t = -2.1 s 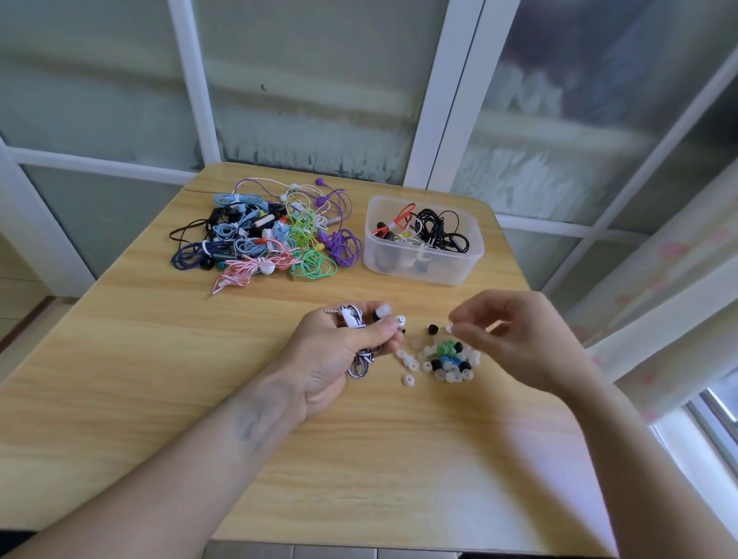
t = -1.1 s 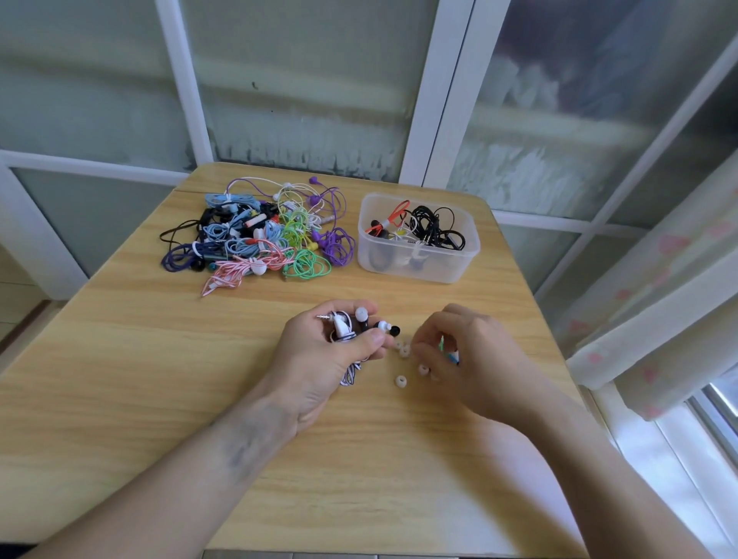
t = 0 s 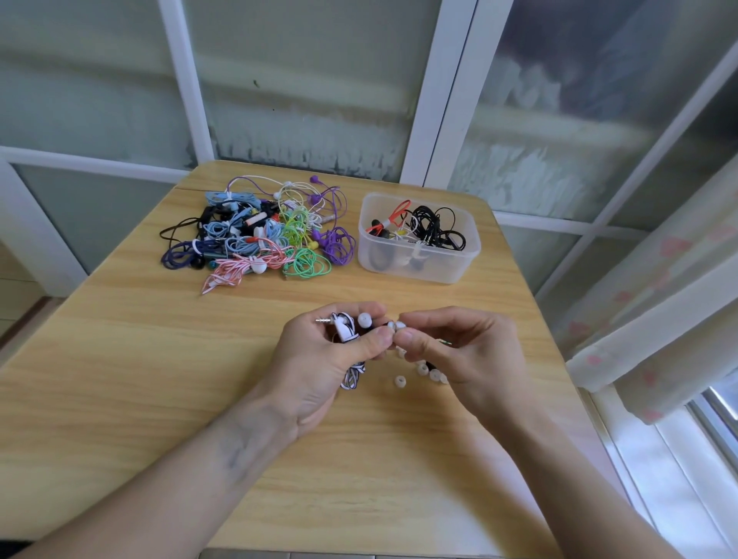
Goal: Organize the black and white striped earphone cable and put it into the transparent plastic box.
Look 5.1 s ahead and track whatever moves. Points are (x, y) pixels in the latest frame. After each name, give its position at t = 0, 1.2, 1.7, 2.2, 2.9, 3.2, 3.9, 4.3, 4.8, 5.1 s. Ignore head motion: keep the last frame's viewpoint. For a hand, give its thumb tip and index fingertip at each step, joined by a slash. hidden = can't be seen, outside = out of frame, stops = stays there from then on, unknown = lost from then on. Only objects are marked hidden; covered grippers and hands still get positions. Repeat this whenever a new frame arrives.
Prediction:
black and white striped earphones: (348, 338) (351, 336) (350, 338) (348, 329) (340, 335) (339, 330) (354, 309) (357, 323) (354, 330) (359, 334)
white silicone ear tip: (399, 326) (406, 347) (399, 348) (390, 336) (385, 332) (387, 330) (412, 309) (410, 328) (396, 336) (402, 331)
left hand: (392, 336)/(386, 311) (402, 346)/(398, 326) (397, 353)/(397, 333) (387, 339)/(390, 327) (387, 338)/(380, 321) (389, 339)/(383, 322) (402, 312)/(396, 302) (408, 334)/(399, 324) (395, 344)/(389, 336) (401, 338)/(393, 334)
right hand: (399, 337)/(401, 321) (408, 357)/(410, 351) (400, 354)/(400, 348) (395, 355)/(381, 345) (394, 336)/(388, 323) (389, 337)/(386, 330) (412, 318)/(409, 306) (411, 335)/(408, 333) (397, 338)/(404, 341) (408, 336)/(413, 331)

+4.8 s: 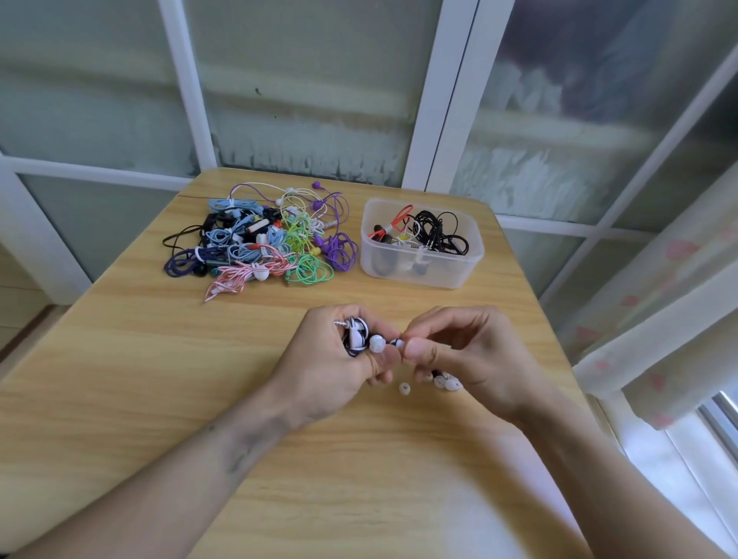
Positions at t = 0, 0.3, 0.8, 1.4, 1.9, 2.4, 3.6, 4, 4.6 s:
white silicone ear tip: (400, 343) (405, 338) (404, 336) (405, 351) (412, 345) (404, 340) (405, 347) (400, 339) (410, 330)
left hand: (399, 351)/(393, 343) (405, 345)/(397, 341) (398, 340)/(389, 332) (398, 355)/(390, 345) (414, 356)/(396, 343) (400, 345)/(391, 338) (408, 359)/(397, 352) (398, 347)/(397, 344) (406, 342)/(393, 331)
right hand: (400, 346)/(408, 348) (412, 343)/(416, 338) (411, 339)/(401, 330) (410, 351)/(400, 348) (420, 355)/(407, 350) (409, 345)/(407, 338) (408, 347)/(405, 341) (405, 344)/(400, 331) (417, 335)/(409, 332)

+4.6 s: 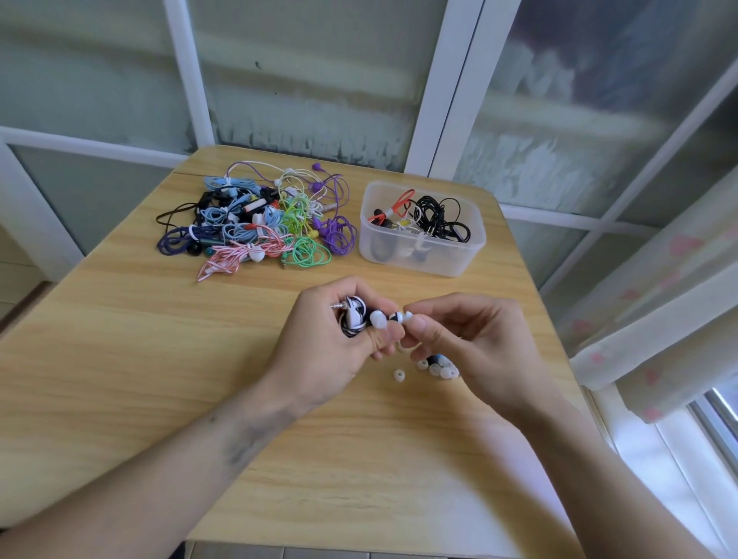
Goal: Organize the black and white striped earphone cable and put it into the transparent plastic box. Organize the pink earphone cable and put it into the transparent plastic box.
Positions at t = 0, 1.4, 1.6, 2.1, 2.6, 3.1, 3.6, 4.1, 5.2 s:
black and white striped earphones: (355, 317) (435, 198) (430, 203) (416, 216) stops
pink earphones: (238, 256) (238, 256) (238, 256) (267, 247) (288, 246) (339, 310) (321, 311) (319, 330) (308, 324)
translucent silicone ear tip: hidden (411, 336) (411, 336) (411, 336) (411, 336) (411, 336) (407, 333) (389, 315) hidden
left hand: (403, 328)/(390, 317) (443, 202)/(434, 189) (439, 197)/(428, 207) (260, 263)/(257, 234) (284, 227)/(302, 219) (363, 322)/(363, 304) (328, 285)/(352, 303) (358, 303)/(359, 305) (351, 300)/(351, 292)
right hand: (414, 321)/(406, 318) (463, 273)/(462, 261) (462, 274)/(461, 261) (439, 289)/(436, 284) (418, 293)/(414, 286) (436, 320)/(421, 313) (410, 330)/(406, 333) (392, 320)/(395, 316) (371, 326)/(381, 330)

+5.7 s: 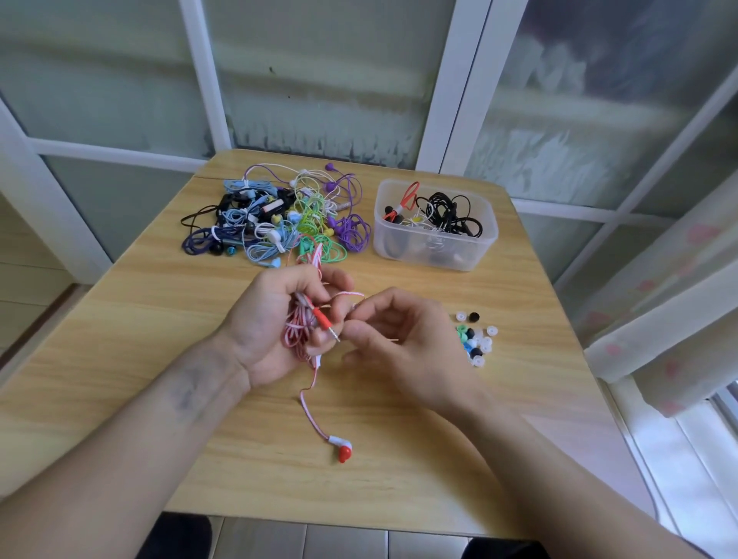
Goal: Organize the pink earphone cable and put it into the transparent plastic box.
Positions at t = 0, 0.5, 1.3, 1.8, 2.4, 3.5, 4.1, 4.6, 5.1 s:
pink earphones: (306, 319) (324, 328) (343, 309) (338, 305) (334, 305) (318, 323) (335, 338) (340, 327) (347, 329)
left hand: (327, 301)/(351, 291) (373, 294)/(366, 313) (375, 323)/(378, 313) (367, 318)/(370, 320) (366, 314)/(369, 313) (357, 312)/(362, 309) (378, 329)/(366, 335) (374, 319)/(375, 322) (380, 328)/(379, 325)
right hand: (347, 328)/(357, 324) (377, 307)/(387, 304) (383, 318)/(391, 307) (379, 327)/(384, 309) (374, 330)/(376, 314) (363, 349)/(382, 344) (373, 353)/(380, 345) (438, 311)/(425, 312) (417, 324)/(411, 319)

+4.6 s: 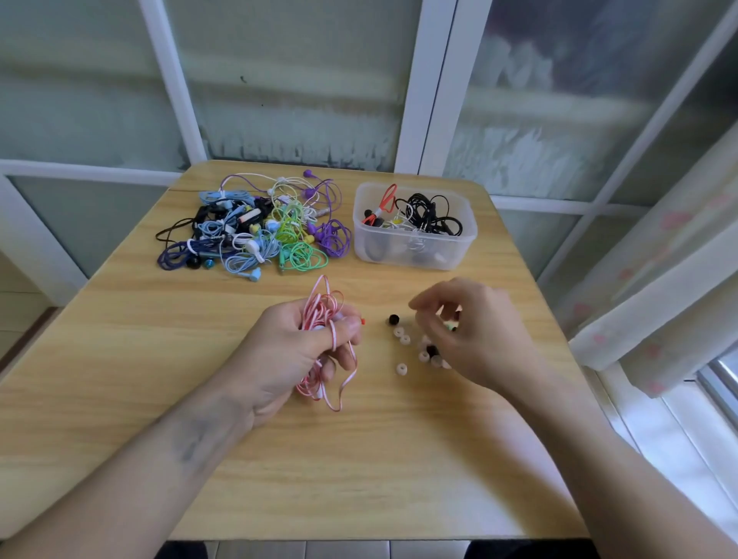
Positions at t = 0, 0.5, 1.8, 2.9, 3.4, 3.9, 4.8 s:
pink earphones: (323, 334) (330, 336) (339, 343) (338, 331) stops
translucent silicone ear tip: hidden hidden (407, 334) (384, 330) (385, 336) (387, 342) (381, 341)
left hand: (356, 324)/(358, 327) (364, 333)/(363, 330) (375, 348)/(372, 341) (377, 335)/(373, 324) (376, 337)/(373, 328) (376, 341)/(376, 333) (375, 345)/(374, 338)
right hand: (421, 312)/(409, 313) (401, 326)/(395, 322) (406, 334)/(404, 333) (388, 343)/(381, 327) (394, 340)/(387, 335) (393, 351)/(384, 343) (385, 342)/(388, 337)

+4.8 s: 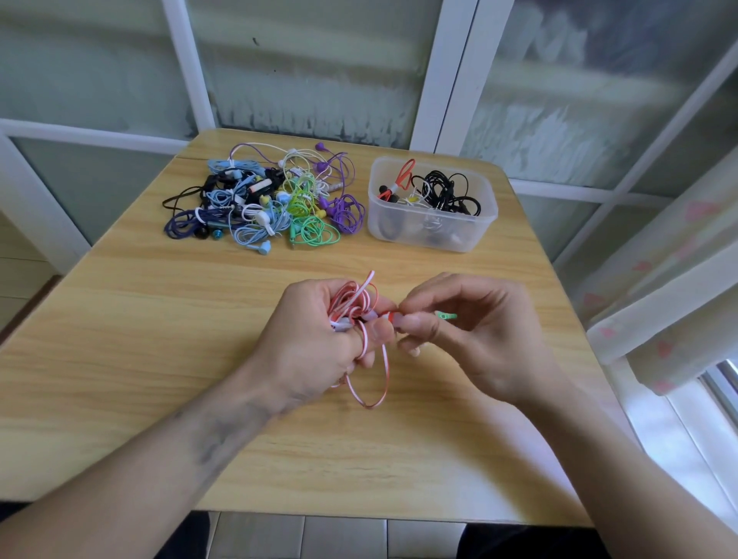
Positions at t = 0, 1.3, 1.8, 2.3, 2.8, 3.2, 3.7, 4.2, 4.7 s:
pink earphones: (352, 312) (358, 326) (358, 321) (357, 324) (352, 325) (363, 308) (353, 308) (361, 307) (372, 140)
translucent silicone ear tip: (369, 315) (373, 333) (375, 328) (373, 329) (371, 323) (370, 318) (368, 313) (373, 315) hidden
translucent silicone ear tip: (398, 319) (402, 343) (403, 337) (402, 333) (390, 317) (393, 314) (397, 310) (398, 311) hidden
left hand: (390, 324)/(390, 316) (392, 345)/(394, 336) (396, 338)/(398, 331) (394, 339)/(392, 329) (391, 328)/(391, 328) (368, 321)/(375, 305) (379, 317)/(386, 309) (393, 323)/(388, 310) (410, 133)/(411, 127)
right hand: (402, 321)/(405, 316) (404, 353)/(402, 339) (410, 347)/(401, 332) (407, 342)/(412, 337) (397, 322)/(388, 310) (396, 321)/(374, 326) (402, 319)/(398, 300) (403, 321)/(399, 316) (467, 246)/(468, 238)

